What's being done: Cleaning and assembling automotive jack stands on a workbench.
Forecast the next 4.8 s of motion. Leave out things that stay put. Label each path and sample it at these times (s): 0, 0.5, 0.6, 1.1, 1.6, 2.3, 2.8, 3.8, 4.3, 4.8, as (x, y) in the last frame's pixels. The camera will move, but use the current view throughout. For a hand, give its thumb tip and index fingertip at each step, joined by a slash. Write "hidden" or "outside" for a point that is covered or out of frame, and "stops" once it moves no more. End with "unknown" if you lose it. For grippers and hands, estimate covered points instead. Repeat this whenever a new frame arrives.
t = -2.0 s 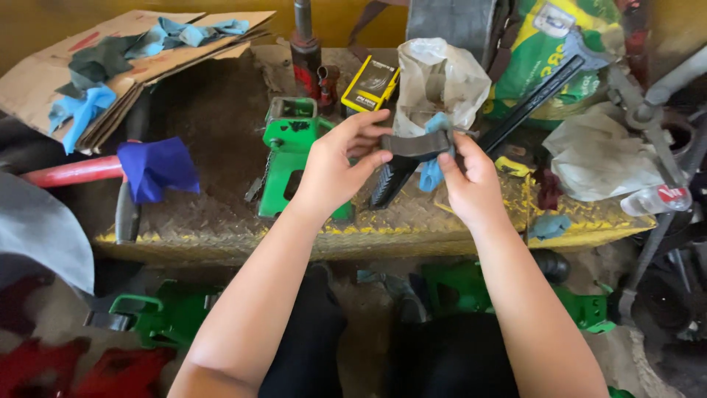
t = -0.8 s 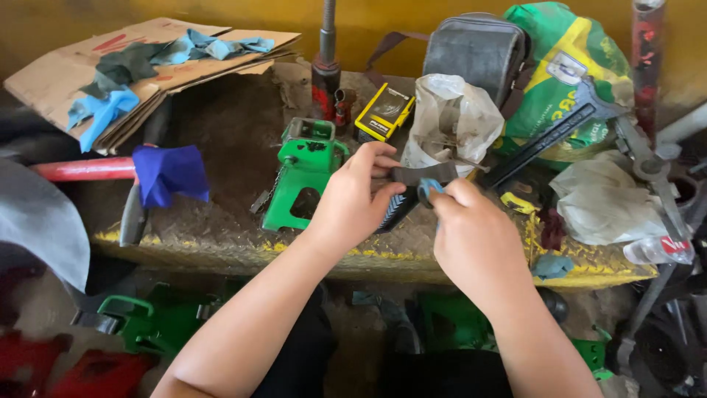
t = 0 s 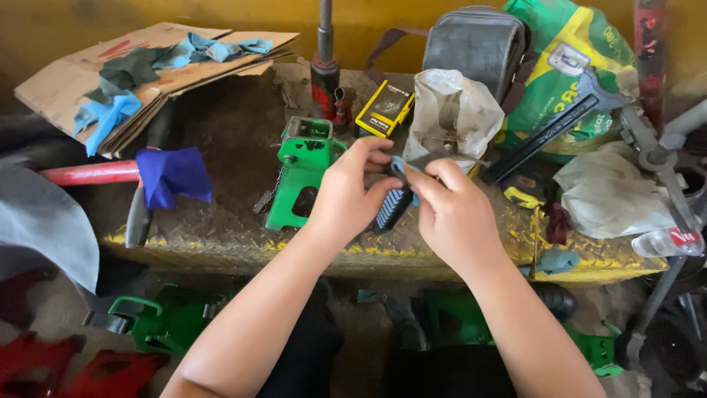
black jack stand ratchet post with saddle: (405, 188) (407, 186) (407, 185) (406, 189) (395, 171) (380, 185) (368, 189) (344, 189) stops
small light blue cleaning rag: (401, 171) (454, 156) (435, 166) (399, 178) (421, 179) (393, 210) (393, 182) (357, 187) (371, 210) (359, 194)
left hand: (395, 182)/(387, 145) (396, 184)/(390, 149) (396, 183)/(393, 151) (392, 187)/(396, 154) (390, 180)/(391, 148) (387, 222)/(386, 136) (363, 225)/(356, 127) (345, 223)/(334, 130) (333, 223)/(324, 128) (338, 228)/(332, 132)
right hand: (425, 194)/(407, 167) (469, 174)/(456, 153) (462, 175)/(448, 151) (418, 194)/(407, 175) (426, 177)/(434, 154) (389, 202)/(387, 174) (392, 181)/(396, 164) (361, 192)/(358, 181) (376, 217)/(367, 206) (363, 200)/(358, 191)

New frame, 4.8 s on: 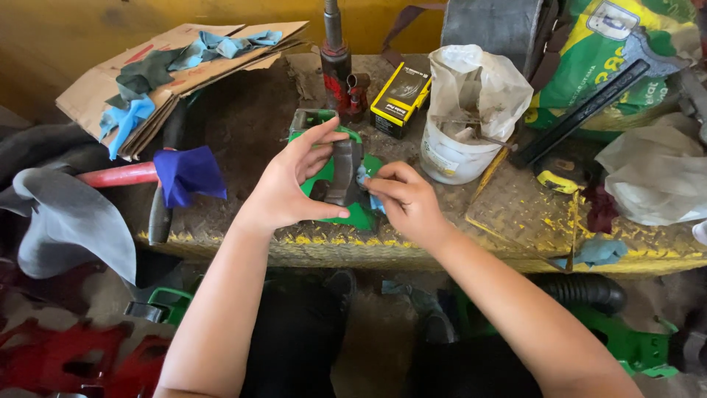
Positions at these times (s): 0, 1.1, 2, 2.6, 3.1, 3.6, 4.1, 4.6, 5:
black jack stand ratchet post with saddle: (348, 181) (359, 184) (374, 193) (376, 197) (378, 190) (397, 170) (415, 168) (402, 182) (378, 180)
small light blue cleaning rag: (369, 185) (425, 220) (413, 215) (413, 218) (414, 187) (404, 212) (428, 187) (424, 196) (391, 188)
left hand: (344, 222)/(336, 121) (348, 220)/(338, 123) (353, 233)/(367, 146) (355, 235)/(373, 151) (380, 231)/(384, 138) (433, 184)/(394, 129) (406, 167)/(398, 118) (370, 184)/(368, 156) (369, 170)/(394, 148)
right hand: (374, 191)/(367, 182) (431, 223)/(423, 221) (406, 204)/(405, 199) (403, 203)/(401, 201) (412, 184)/(409, 182) (411, 196)/(413, 177) (423, 174)/(428, 153) (414, 191)/(410, 171) (377, 195)/(377, 170)

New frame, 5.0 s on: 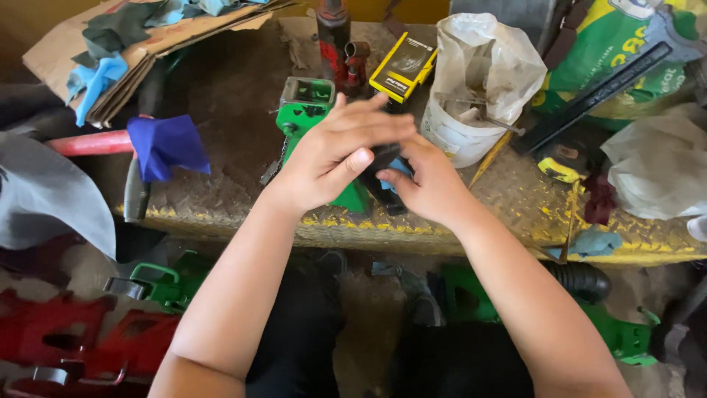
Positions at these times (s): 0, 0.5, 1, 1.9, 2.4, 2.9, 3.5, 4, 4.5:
black jack stand ratchet post with saddle: (383, 163) (355, 164) (360, 152) (363, 168) stops
small light blue cleaning rag: (395, 171) (392, 157) (387, 151) (375, 186) (380, 191) (379, 176) (384, 194) (403, 179) (386, 188)
left hand: (376, 151)/(403, 128) (319, 131)/(359, 123) (332, 143)/(354, 75) (352, 155)/(381, 146) (348, 162)/(379, 154) (340, 159)/(375, 159) (334, 151)/(373, 156) stops
right hand: (380, 179)/(381, 152) (393, 154)/(395, 135) (380, 152)/(397, 149) (377, 182)/(377, 173) (386, 195)/(376, 178) (385, 209)/(377, 187) (384, 197)/(376, 182) (405, 187)/(391, 173) (388, 197)/(378, 178)

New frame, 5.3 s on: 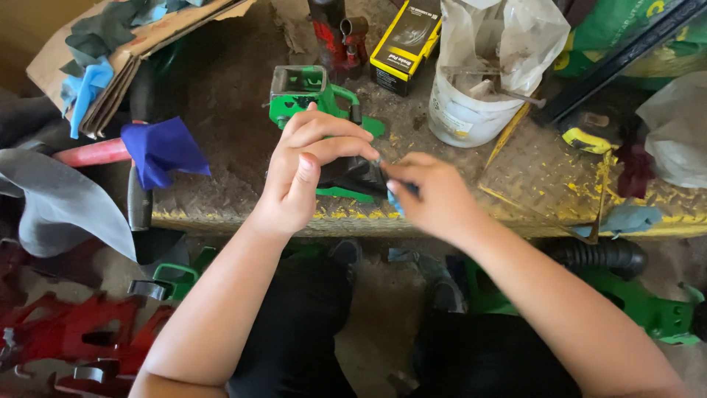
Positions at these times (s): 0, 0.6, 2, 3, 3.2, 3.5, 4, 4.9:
small light blue cleaning rag: (392, 188) (412, 202) (395, 192) (416, 177) (404, 190) (406, 194) (405, 193) (415, 200)
left hand: (309, 156)/(366, 156) (295, 152)/(358, 150) (282, 129)/(342, 135) (273, 128)/(338, 130) (290, 139)/(349, 141) (287, 135)/(349, 139) (287, 135)/(349, 137) (270, 129)/(336, 129)
right hand: (399, 180)/(389, 163) (410, 197)/(397, 186) (400, 200)/(386, 188) (419, 188)/(406, 181) (409, 178)/(404, 168) (406, 196)/(399, 189) (409, 187)/(402, 175) (415, 204)/(404, 199)

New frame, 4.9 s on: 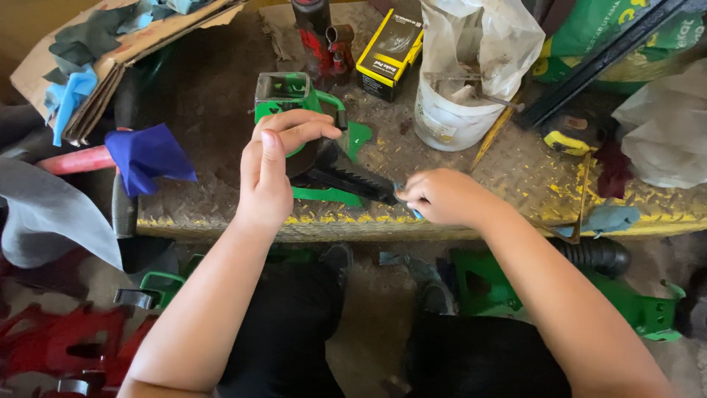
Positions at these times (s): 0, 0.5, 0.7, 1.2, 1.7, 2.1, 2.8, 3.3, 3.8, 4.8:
black jack stand ratchet post with saddle: (336, 172) (332, 168) (328, 167) (331, 165) (324, 165) (336, 164) (337, 158) (336, 168) (328, 152) (334, 165)
small light blue cleaning rag: (409, 201) (354, 162) (366, 154) (386, 185) (386, 194) (361, 164) (348, 175) (388, 195) (340, 178) (383, 198)
left hand: (268, 130)/(331, 131) (285, 126)/(338, 117) (285, 126)/(336, 119) (276, 121)/(330, 116) (270, 122)/(325, 116) (286, 123)/(340, 116) (300, 132)/(352, 121) (291, 125)/(344, 118) (287, 125)/(344, 112) (283, 127)/(340, 108)
right hand: (409, 205)/(398, 201) (372, 182)/(353, 159) (374, 188)/(351, 167) (390, 199)/(382, 191) (401, 205)/(393, 197) (367, 178)/(363, 167) (358, 194)/(346, 179) (395, 206)/(390, 200) (348, 196)/(345, 186) (380, 204)/(389, 202)

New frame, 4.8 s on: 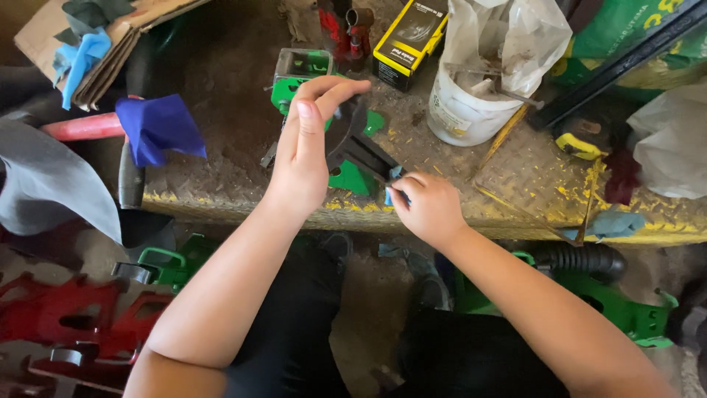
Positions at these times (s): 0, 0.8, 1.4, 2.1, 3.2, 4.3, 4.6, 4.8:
black jack stand ratchet post with saddle: (353, 145) (370, 141) (393, 142) (422, 164) (364, 157) (378, 153) (394, 156) (393, 153)
small light blue cleaning rag: (392, 186) (405, 162) (402, 182) hidden (400, 183) (396, 164) (402, 176) (402, 172)
left hand: (306, 100)/(362, 87) (358, 118)/(370, 79) (402, 147)/(371, 74) (438, 197)/(474, 177) (363, 145)/(377, 129) (378, 118)/(402, 99) (392, 126)/(414, 109) (389, 123)/(413, 108)
right hand: (389, 192)/(398, 190) (414, 164)/(420, 156) (409, 169)/(411, 154) (413, 184)/(404, 158) (400, 176)/(403, 174) (393, 172)/(405, 166) (399, 182)/(408, 177) (399, 181)/(409, 173)

